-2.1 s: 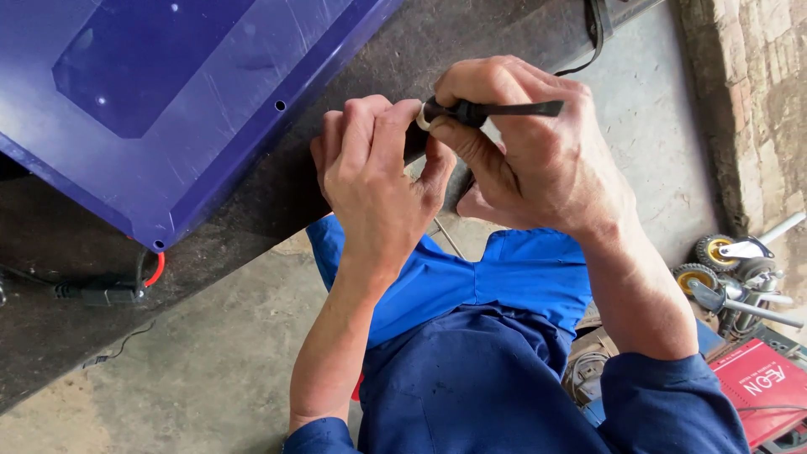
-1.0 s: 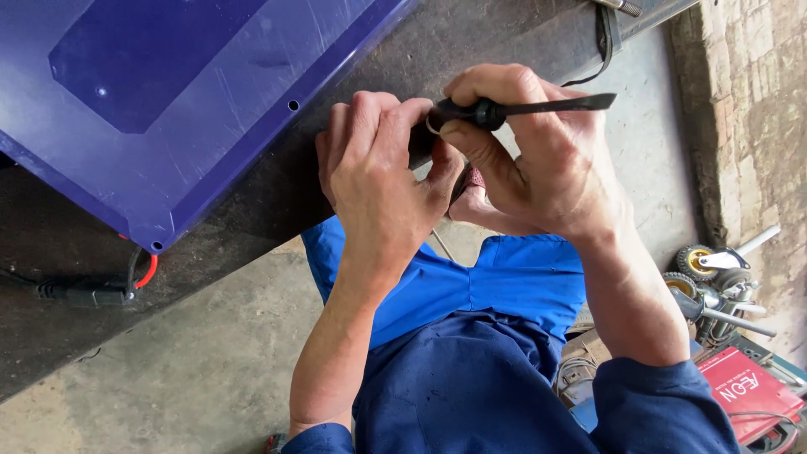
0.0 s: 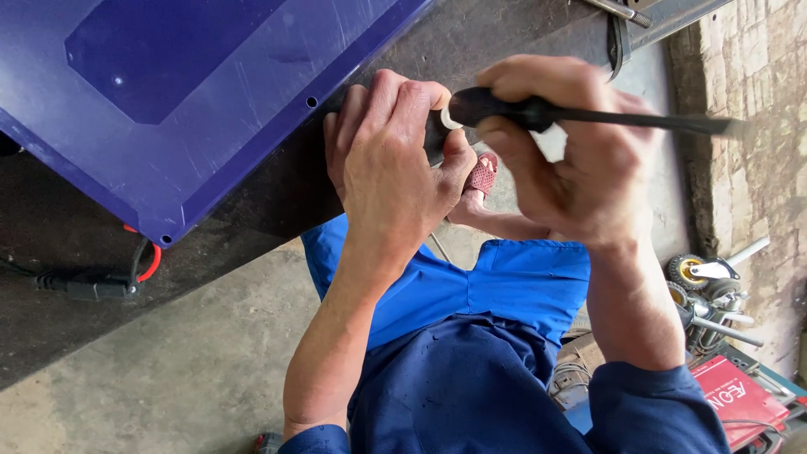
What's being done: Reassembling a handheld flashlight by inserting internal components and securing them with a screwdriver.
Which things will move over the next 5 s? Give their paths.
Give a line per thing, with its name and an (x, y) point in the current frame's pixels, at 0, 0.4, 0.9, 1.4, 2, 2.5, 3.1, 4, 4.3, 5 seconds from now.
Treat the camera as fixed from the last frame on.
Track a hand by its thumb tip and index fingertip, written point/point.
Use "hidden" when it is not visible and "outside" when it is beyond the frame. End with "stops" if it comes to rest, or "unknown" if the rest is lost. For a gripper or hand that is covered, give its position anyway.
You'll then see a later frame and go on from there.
black-handled flathead screwdriver: (549, 115) (575, 120) (553, 102) (509, 94) (580, 87) (502, 110) (537, 114) (641, 56) (720, 205) (634, 299)
small white plastic ring: (450, 117) (457, 113) (457, 113) (457, 113) (457, 113) (457, 107) (457, 101) hidden hidden (517, 108)
left hand: (450, 136)/(445, 109) (451, 137)/(444, 99) (456, 138)/(446, 97) (453, 138)/(447, 98) (453, 133)/(443, 91) (471, 118)/(443, 85) (455, 120)/(463, 92) (464, 132)/(470, 77) (399, 255)/(395, 251) (475, 163)/(478, 159)
right hand: (488, 115)/(508, 86) (493, 121)/(522, 86) (487, 105)/(500, 79) (460, 104)/(476, 75) (517, 93)/(527, 60) (463, 115)/(476, 84) (483, 111)/(501, 81) (585, 64)/(604, 31) (740, 204)/(724, 200) (644, 302)/(608, 296)

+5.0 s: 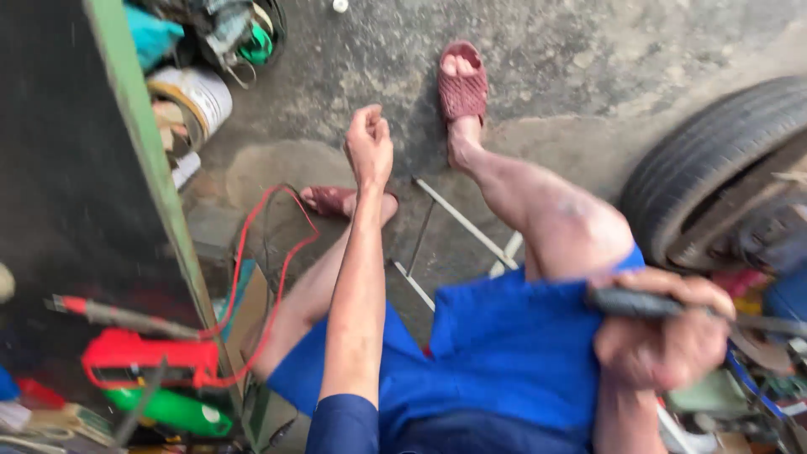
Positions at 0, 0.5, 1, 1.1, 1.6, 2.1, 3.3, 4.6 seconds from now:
black-handled flathead screwdriver: (681, 310) hidden hidden hidden (628, 277) (451, 450) (392, 431) (385, 386)
small white plastic ring: (340, 5) (340, 5) (345, 21) (344, 28) (467, 212) outside outside outside
left hand: (379, 123)/(380, 110) (332, 53)/(313, 37) (337, 59)/(326, 47) (337, 62)/(327, 53) (423, 215)/(420, 190) outside/(412, 451) (362, 418)/(352, 410) (373, 392)/(369, 389)
right hand: (686, 338)/(633, 298) (534, 286)/(525, 273) unknown

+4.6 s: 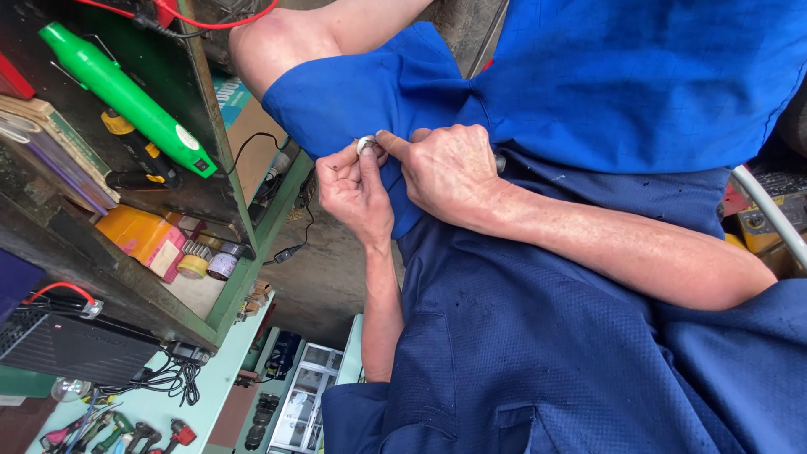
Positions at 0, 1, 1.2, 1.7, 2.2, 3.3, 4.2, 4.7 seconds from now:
black-handled flathead screwdriver: (382, 143) (480, 163) (373, 139) (386, 147) (380, 143) (380, 145) (409, 145) (426, 157)
small white plastic ring: (366, 145) (365, 138) (364, 135) (366, 134) (366, 135) (368, 138) (382, 172) (390, 192)
left hand: (366, 151)/(361, 145) (363, 141)/(361, 145) (365, 141)/(357, 130) (368, 141)/(365, 123) (365, 141)/(365, 127) (362, 140)/(365, 129) (383, 181)/(376, 157) (396, 201)/(380, 176)
right hand: (409, 154)/(380, 134) (406, 152)/(375, 125) (407, 153)/(377, 127) (398, 150)/(383, 152) (391, 149)/(372, 146) (391, 154)/(384, 153) (389, 166)/(379, 155) (395, 187)/(390, 183)

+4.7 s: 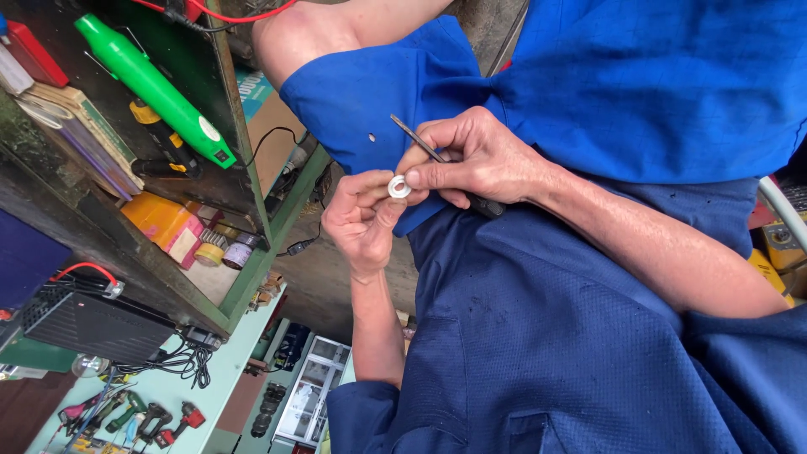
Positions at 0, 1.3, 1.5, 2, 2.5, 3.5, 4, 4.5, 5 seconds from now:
black-handled flathead screwdriver: (435, 153) (388, 175) (391, 190) (396, 202) (402, 200) (399, 196) (395, 184) (398, 184) (401, 182)
small white plastic ring: (398, 187) (366, 185) (372, 189) (382, 202) (388, 198) (389, 192) (386, 181) (389, 179) (392, 179)
left hand: (404, 196)/(390, 171) (370, 197)/(363, 172) (375, 197)/(368, 176) (387, 209)/(383, 188) (392, 207)/(389, 186) (389, 199)/(394, 183) (388, 190)/(389, 185) (392, 185)/(393, 183) (395, 184)/(396, 182)
right hand: (403, 182)/(398, 178) (407, 180)/(399, 176) (402, 190)/(431, 205) (410, 199)/(410, 214) (413, 201)/(427, 213) (409, 198)/(412, 202) (406, 185)/(428, 203) (407, 186)/(428, 205) (412, 191)/(420, 196)

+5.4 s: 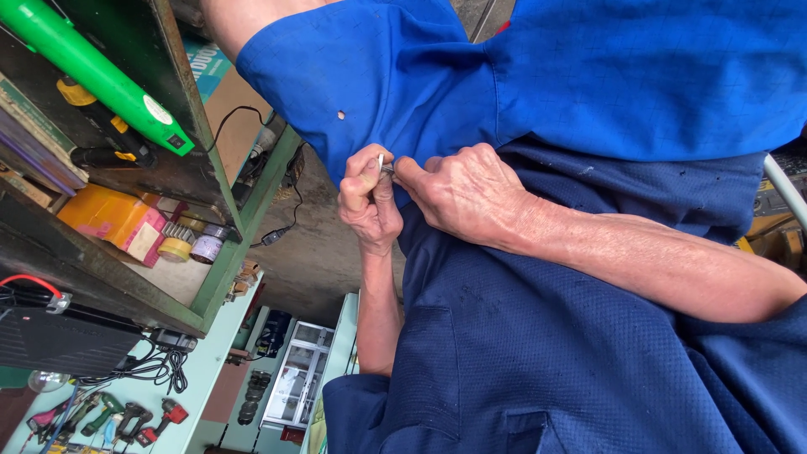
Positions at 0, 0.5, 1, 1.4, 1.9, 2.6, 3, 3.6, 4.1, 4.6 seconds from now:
black-handled flathead screwdriver: (390, 168) (445, 130) (444, 144) (444, 145) (439, 134) (453, 84) (443, 68) (456, 45) (430, 155) (418, 246)
small white plastic ring: (381, 163) (378, 170) (394, 179) (387, 177) (393, 166) hidden hidden (404, 76) (392, 164) (377, 254)
black flashlight body: hidden hidden hidden hidden hidden outside outside outside outside (364, 255)
left hand: (382, 169)/(383, 162) (375, 174)/(369, 159) (404, 186)/(378, 166) (403, 180)/(375, 158) (400, 168)/(390, 144) (386, 152)/(379, 122) (374, 153)/(372, 118) (8, 386)/outside outside (390, 249)/(361, 216)
right hand: (409, 176)/(407, 174) (402, 155)/(410, 156) (398, 175)/(395, 180) (393, 179)/(400, 188) (396, 150)/(409, 171) (411, 103)/(420, 129) (405, 90)/(419, 106) (408, 76)/(422, 85) (395, 180)/(424, 169) (372, 277)/(361, 248)

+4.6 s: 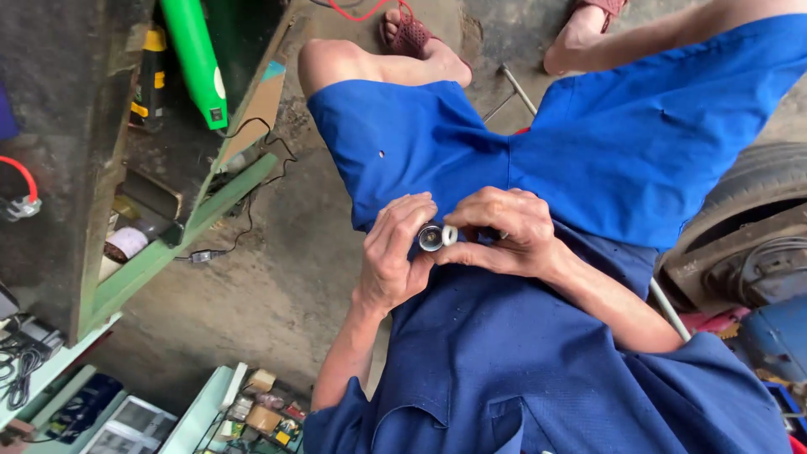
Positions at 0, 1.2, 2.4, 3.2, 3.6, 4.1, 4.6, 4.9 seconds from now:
black-handled flathead screwdriver: (485, 233) (488, 242) (519, 212) (528, 127) outside (441, 65) (447, 212) (465, 202)
small white plastic ring: (449, 235) (456, 224) (467, 218) (439, 132) outside hidden hidden hidden
black flashlight body: (429, 238) (443, 225) (445, 226) (374, 240) (305, 234) (326, 218) (422, 208) (442, 205)
left hand: (448, 240)/(434, 210) (436, 207)/(453, 193) (451, 221)/(449, 196) (394, 240)/(382, 212) (324, 237)/(327, 224) (343, 227)/(334, 195) (439, 223)/(435, 189) (462, 218)/(451, 189)
right hand: (432, 256)/(443, 225) (452, 225)/(455, 211) (465, 224)/(461, 209) (443, 136)/(446, 118) outside (424, 28)/(413, 32) (456, 212)/(461, 223) (474, 202)/(485, 222)

